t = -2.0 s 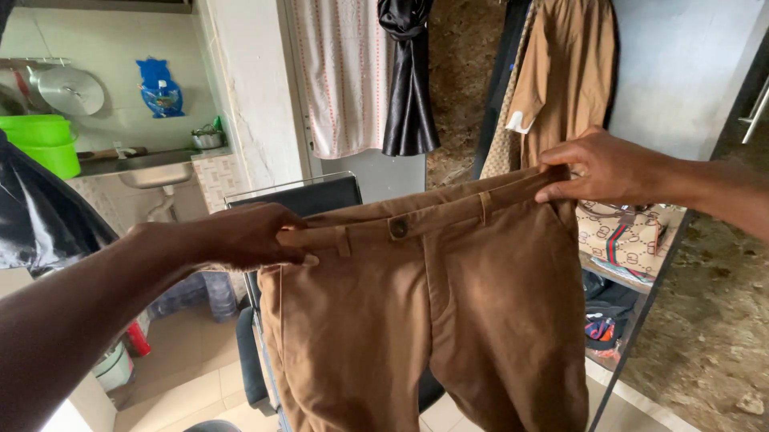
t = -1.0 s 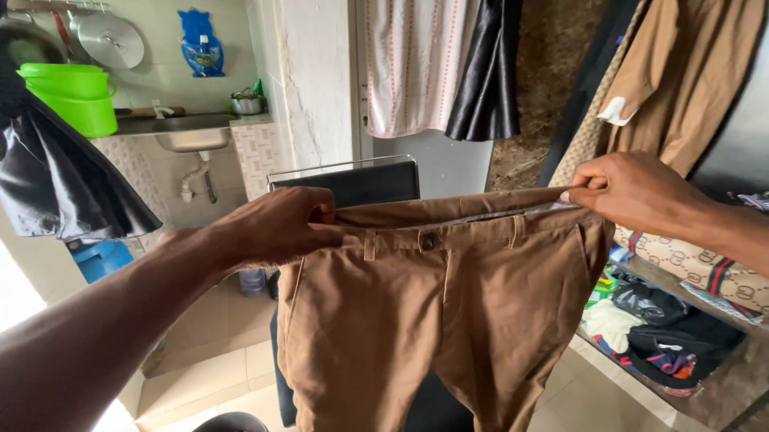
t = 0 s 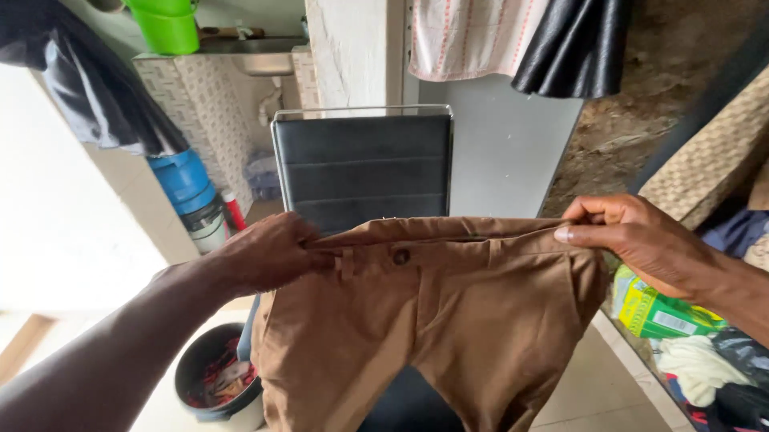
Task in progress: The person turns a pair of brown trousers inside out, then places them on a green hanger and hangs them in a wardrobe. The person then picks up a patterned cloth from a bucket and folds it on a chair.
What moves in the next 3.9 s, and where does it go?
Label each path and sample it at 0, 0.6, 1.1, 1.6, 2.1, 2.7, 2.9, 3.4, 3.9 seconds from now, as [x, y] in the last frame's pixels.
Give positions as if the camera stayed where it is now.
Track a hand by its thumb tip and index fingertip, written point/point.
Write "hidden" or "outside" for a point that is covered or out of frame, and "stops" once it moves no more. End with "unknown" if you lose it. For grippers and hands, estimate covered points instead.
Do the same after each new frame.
brown trousers: [421, 324] [399, 317] [376, 320] [373, 351] [376, 359] [379, 366] [384, 367] [366, 340] [373, 289]
green plastic hanger: hidden hidden [351, 274] [351, 274] [351, 274] [342, 290] [354, 299] [339, 246] [401, 160]
left hand: [332, 264]/[313, 260] [335, 270]/[337, 285] [332, 290]/[339, 296] [321, 330]/[320, 338] [305, 334]/[316, 348] [302, 346]/[301, 359] [302, 347]/[301, 359] [302, 315]/[306, 333] [279, 229]/[292, 227]
right hand: [559, 235]/[557, 235] [487, 236]/[487, 239] [423, 268]/[425, 269] [395, 294]/[401, 303] [390, 321]/[397, 320] [381, 321]/[387, 317] [390, 300]/[399, 289] [384, 272]/[389, 268] [435, 185]/[442, 192]

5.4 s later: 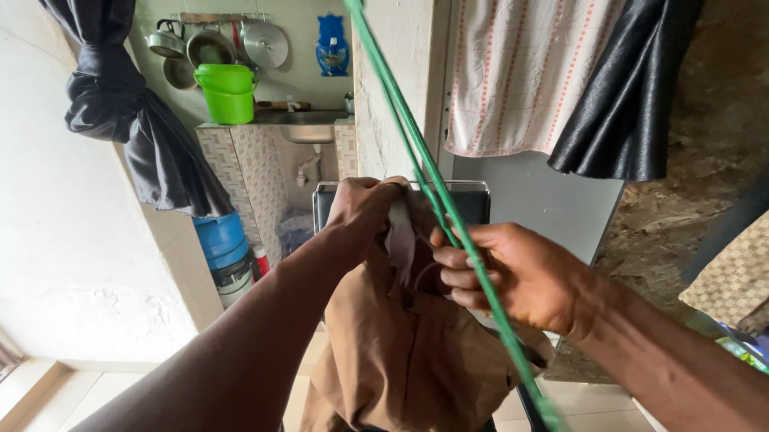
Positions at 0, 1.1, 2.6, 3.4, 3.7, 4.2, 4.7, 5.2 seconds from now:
brown trousers: [415, 336] [449, 329] [479, 314] [450, 306] [434, 301] [426, 291] [442, 297] [447, 288]
green plastic hanger: [454, 228] [455, 141] [542, 194] [501, 171] [469, 174] [445, 158] [440, 156] [450, 147]
left hand: [401, 183]/[397, 203] [396, 201]/[403, 181] [391, 169]/[408, 159] [438, 156]/[421, 165] [406, 163]/[396, 163] [372, 142]/[366, 161] [367, 159]/[366, 178] [376, 181]/[356, 170]
right hand: [453, 232]/[445, 246] [501, 146]/[491, 153] [574, 188]/[574, 193] [569, 151]/[572, 142] [596, 183]/[586, 182] [530, 192]/[522, 186] [538, 172]/[529, 169] [549, 164]/[546, 167]

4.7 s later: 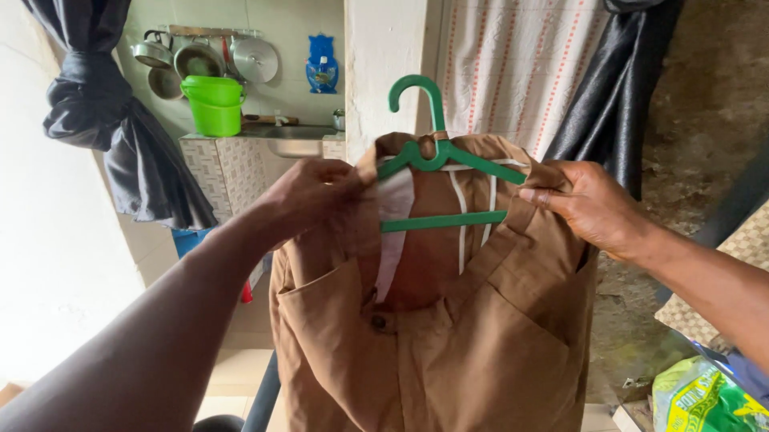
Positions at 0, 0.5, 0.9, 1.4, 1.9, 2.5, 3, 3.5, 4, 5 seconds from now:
brown trousers: [433, 318] [438, 309] [462, 296] [424, 307] [442, 298] [551, 240] [687, 302] outside outside outside
green plastic hanger: [430, 178] [440, 170] [453, 151] [463, 128] [458, 125] [601, 6] [757, 55] outside outside outside
left hand: [360, 179]/[358, 198] [369, 201]/[349, 189] [462, 143]/[455, 175] [462, 171]/[469, 173] [404, 182]/[412, 176] [461, 110]/[443, 142] [598, 158]/[587, 184] outside outside outside
right hand: [524, 196]/[515, 193] [535, 189]/[531, 192] [535, 194]/[527, 191] [497, 198]/[480, 216] [503, 198]/[500, 205] [679, 90]/[709, 95] outside outside outside outside

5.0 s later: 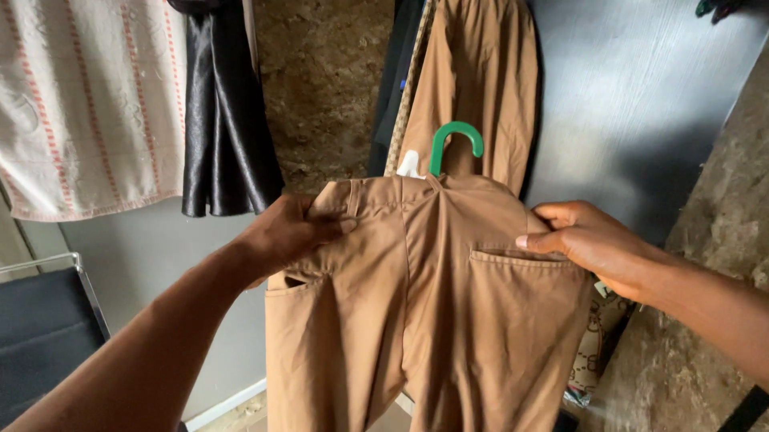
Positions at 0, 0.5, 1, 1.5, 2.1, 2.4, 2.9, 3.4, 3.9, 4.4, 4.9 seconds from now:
brown trousers: [421, 306] [439, 264] [435, 171] [439, 128] [472, 77] [477, 65] [494, 58] [499, 50] [504, 45] [497, 50] [489, 56]
green plastic hanger: [439, 154] [462, 119] [442, 54] [452, 19] outside outside outside outside outside outside outside
left hand: [353, 223]/[342, 239] [391, 180]/[381, 195] [397, 93]/[396, 100] [404, 54]/[404, 75] [442, 3]/[444, 21] outside/[448, 13] outside/[461, 7] outside outside outside outside
right hand: [515, 235]/[514, 233] [525, 198]/[531, 200] [513, 113]/[528, 118] [516, 66]/[526, 72] [538, 16]/[549, 20] [539, 6]/[546, 10] outside outside outside outside outside

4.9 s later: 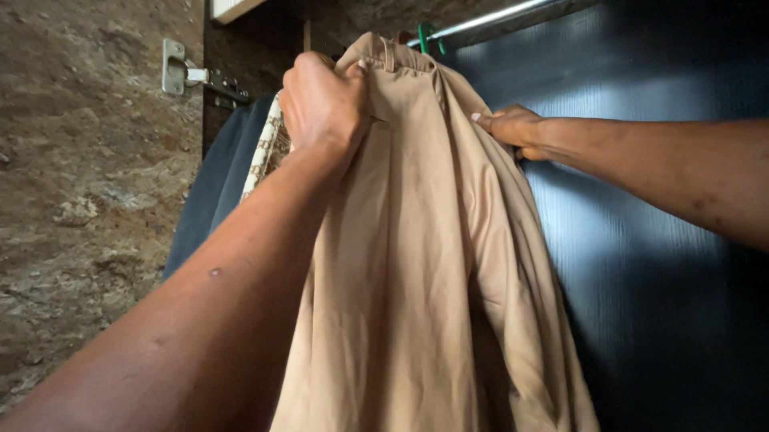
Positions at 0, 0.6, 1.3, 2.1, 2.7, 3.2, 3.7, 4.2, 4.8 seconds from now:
brown trousers: [421, 240] [432, 270] [430, 312] [421, 335] [404, 299] [403, 268] [470, 260] stops
left hand: [359, 68]/[332, 78] [379, 211]/[334, 192] [324, 271]/[340, 290] [338, 244]/[316, 274] [354, 163]/[305, 143] [351, 142]/[311, 125] [415, 152]/[408, 159] [457, 309]/[479, 338] [616, 222]/[659, 266]
right hand: [474, 117]/[473, 133] [524, 267]/[529, 281] [511, 260]/[499, 265] [511, 251]/[506, 243] [485, 188]/[478, 178] [468, 202]/[457, 178] [533, 202]/[524, 205] [650, 315]/[637, 338] outside

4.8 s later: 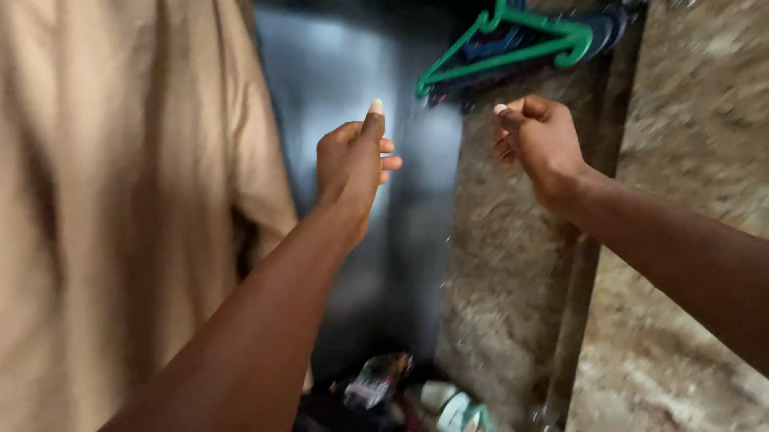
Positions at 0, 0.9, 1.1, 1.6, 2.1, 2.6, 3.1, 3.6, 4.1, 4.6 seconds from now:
green plastic hanger: [502, 42] [482, 45] [471, 45] [451, 35] [438, 30] [431, 17] [444, 17] [419, 135] [424, 210] [437, 294]
left hand: [376, 111]/[388, 144] [487, 48]/[493, 78] [481, 49]/[495, 76] [461, 37]/[483, 36] [442, 36]/[463, 28] [433, 27]/[452, 28] [441, 31]/[461, 34] [350, 138]/[384, 149] [317, 209]/[364, 204] [293, 306]/[345, 303]
right hand: [497, 112]/[496, 125] [555, 37]/[583, 1] [535, 44]/[561, 8] [516, 22]/[539, 17] outside/[528, 4] outside/[512, 21] [526, 16]/[519, 45] [511, 135]/[507, 156] [533, 229]/[523, 243] [551, 298]/[543, 316]

